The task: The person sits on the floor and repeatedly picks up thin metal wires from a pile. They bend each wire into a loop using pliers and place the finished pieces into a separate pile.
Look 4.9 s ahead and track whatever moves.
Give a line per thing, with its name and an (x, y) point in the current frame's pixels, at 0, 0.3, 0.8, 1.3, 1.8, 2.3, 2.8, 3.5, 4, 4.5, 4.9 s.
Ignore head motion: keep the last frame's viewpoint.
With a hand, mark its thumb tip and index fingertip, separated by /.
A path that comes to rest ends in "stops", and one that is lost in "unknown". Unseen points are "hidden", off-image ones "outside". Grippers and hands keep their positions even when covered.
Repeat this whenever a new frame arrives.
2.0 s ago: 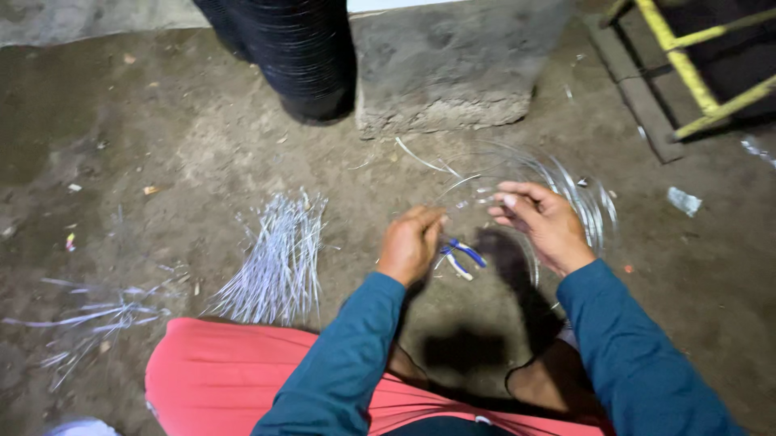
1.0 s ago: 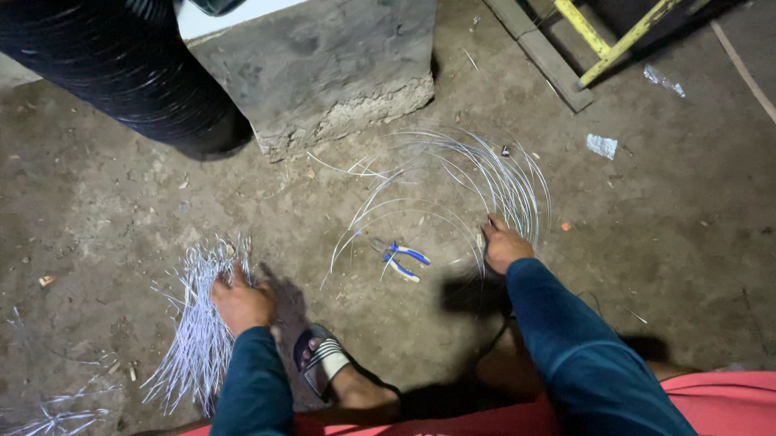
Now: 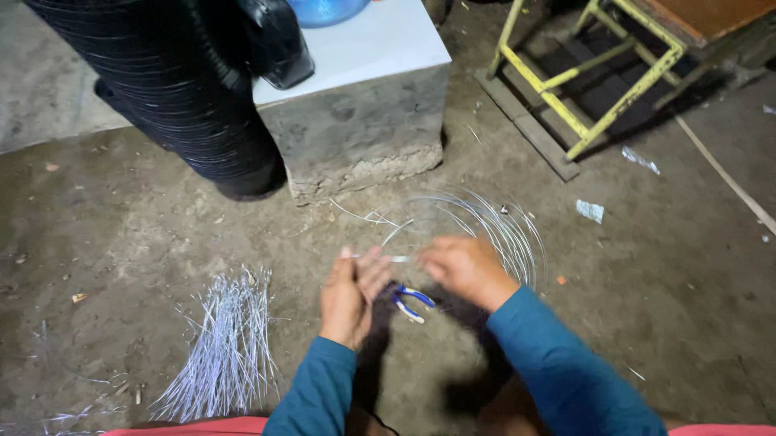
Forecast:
thin silver wire: (400, 258) (329, 295) (440, 279) (407, 314) (391, 386) (390, 255) (384, 250) (354, 295) (313, 296) (332, 285) (389, 281)
left hand: (345, 259)/(357, 254) (220, 275)/(219, 261) (286, 263)/(285, 244) (331, 261)/(338, 253) (342, 261)/(349, 255) (381, 272)/(385, 267) (372, 265)/(379, 260) (290, 251)/(302, 246) (171, 275)/(182, 271) (207, 255)/(218, 243) (383, 287)/(373, 280)
right hand: (425, 265)/(424, 260) (420, 288)/(422, 282) (446, 249)/(444, 238) (401, 292)/(390, 275) (383, 350)/(369, 347) (408, 267)/(409, 241) (396, 279)/(393, 254) (378, 308)/(381, 304) (400, 304)/(402, 295) (403, 298)/(406, 295) (411, 281)/(413, 280)

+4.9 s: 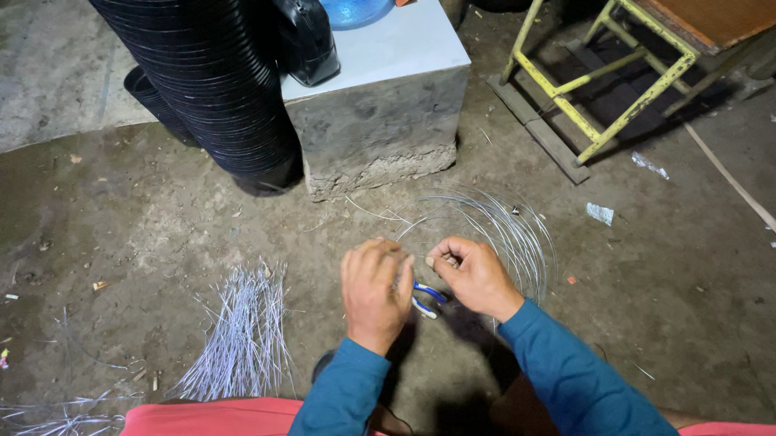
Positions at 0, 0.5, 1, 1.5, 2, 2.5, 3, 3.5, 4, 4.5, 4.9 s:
thin silver wire: (412, 260) (397, 274) (392, 272) (400, 266) (400, 258) (404, 267) (404, 260) (408, 280) (416, 277) (429, 279) (494, 247)
left hand: (409, 263)/(400, 256) (416, 267)/(416, 266) (413, 263)/(414, 262) (412, 273)/(414, 284) (413, 272)/(410, 273) (412, 279)/(415, 289) (418, 275)/(414, 272) (413, 289)/(417, 299) (416, 283)/(422, 270) (421, 288)/(426, 282) (425, 298)/(428, 294)
right hand: (432, 262)/(433, 262) (427, 271)/(425, 273) (428, 268)/(427, 274) (425, 288)/(431, 282) (430, 275)/(426, 277) (433, 300)/(426, 283) (436, 271)/(432, 277) (426, 306)/(431, 297) (436, 274)/(440, 270) (437, 264)/(443, 277) (537, 200)/(536, 206)

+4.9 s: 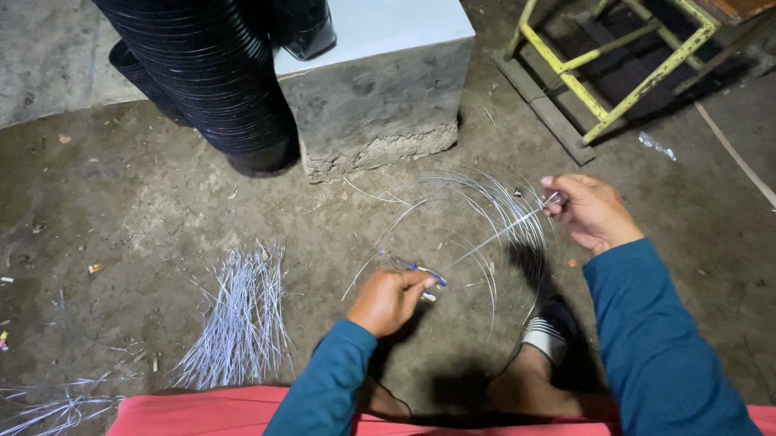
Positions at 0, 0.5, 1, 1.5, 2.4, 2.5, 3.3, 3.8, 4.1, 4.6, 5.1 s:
thin silver wire: (500, 233) (332, 234) hidden hidden hidden hidden hidden hidden hidden hidden hidden
thin silver wire: hidden hidden hidden (480, 246) (348, 280) (307, 298) (424, 296) (386, 304) (385, 301) (386, 301) (394, 285)
left hand: (427, 284)/(429, 281) (325, 260)/(324, 253) (257, 332)/(238, 341) (302, 267)/(285, 258) (194, 262)/(194, 252) (237, 255)/(228, 240) (347, 232)/(354, 223) (367, 238)/(373, 235) (363, 238)/(371, 233) (364, 236)/(371, 232) (404, 253)/(411, 250)
right hand: (546, 183)/(545, 190) (504, 224)/(507, 241) (494, 279)/(505, 271) (493, 243)/(495, 245) (450, 267)/(451, 262) (455, 252)/(454, 243) (412, 273)/(404, 264) (394, 308)/(388, 308) (394, 307)/(390, 308) (395, 308)/(391, 308) (423, 256)/(414, 234)

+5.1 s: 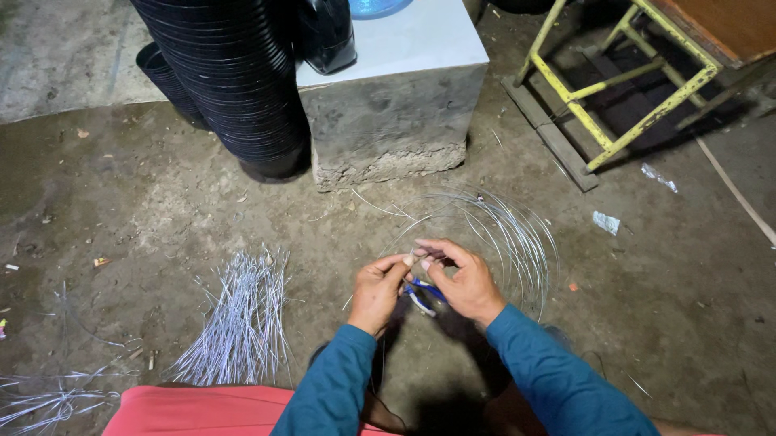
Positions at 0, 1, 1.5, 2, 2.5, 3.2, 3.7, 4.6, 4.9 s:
thin silver wire: (398, 291) (413, 308) (371, 267) (363, 257) (364, 254) (363, 230) (366, 253) (367, 243) (377, 232)
left hand: (408, 261)/(415, 259) (382, 248)/(391, 244) (311, 230)/(316, 225) (268, 221)/(274, 218) (256, 218)/(264, 214) (314, 231)/(270, 229) (425, 273)/(423, 268) stops
right hand: (428, 264)/(420, 242) (400, 285)/(396, 288) (412, 279)/(411, 273) (430, 272)/(430, 264) (440, 272)/(441, 264) (435, 266)/(435, 267) (433, 276)/(435, 276) (439, 275)/(437, 281) (439, 273)/(436, 279)

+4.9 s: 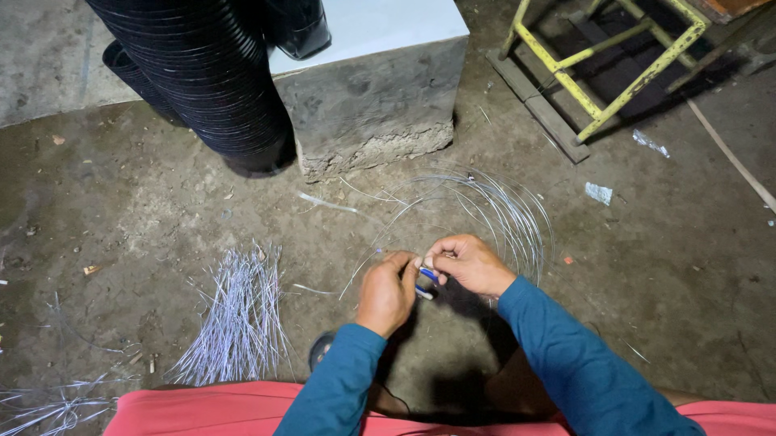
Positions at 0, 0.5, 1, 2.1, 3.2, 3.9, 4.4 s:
thin silver wire: (364, 224) (390, 256) (384, 206) (387, 209) (430, 273) (475, 241) (441, 250)
left hand: (416, 264)/(415, 261) (408, 261)/(403, 275) (410, 264)/(409, 264) (412, 268)/(410, 269) (425, 281)/(432, 272) (421, 276)/(427, 282) (433, 271)/(427, 250)
right hand: (430, 261)/(428, 268) (426, 283)/(421, 269) (429, 262)/(427, 268) (427, 268)/(424, 272) (451, 273)/(450, 270) (548, 187)/(550, 197) (465, 245)/(467, 252)

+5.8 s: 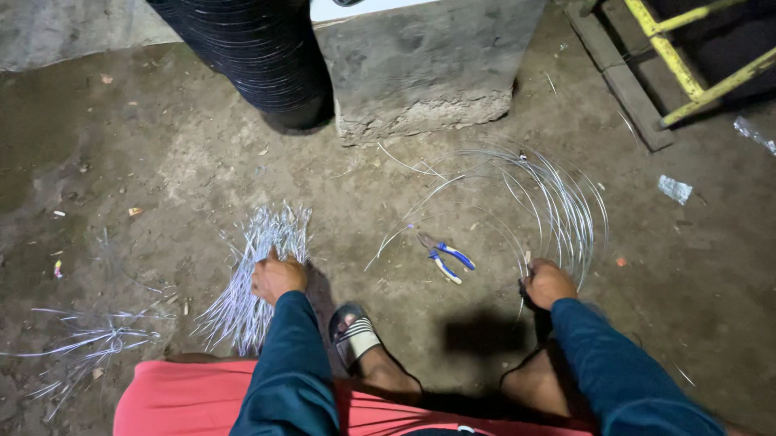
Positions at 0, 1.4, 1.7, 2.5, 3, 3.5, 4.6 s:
thin silver wire: hidden (421, 243) (370, 269) (471, 323) (406, 343) (421, 248) (402, 280)
left hand: (290, 259)/(272, 249) (386, 222)/(389, 217) (274, 208)/(280, 215) (369, 226)/(382, 216) (357, 221)/(366, 210) (416, 248)/(417, 240) (383, 227)/(397, 221)
right hand: (521, 278)/(530, 266) (464, 259)/(460, 250) (498, 235)/(498, 227) (438, 272)/(429, 255) (417, 331)/(407, 327) (433, 261)/(432, 229) (405, 281)/(402, 279)

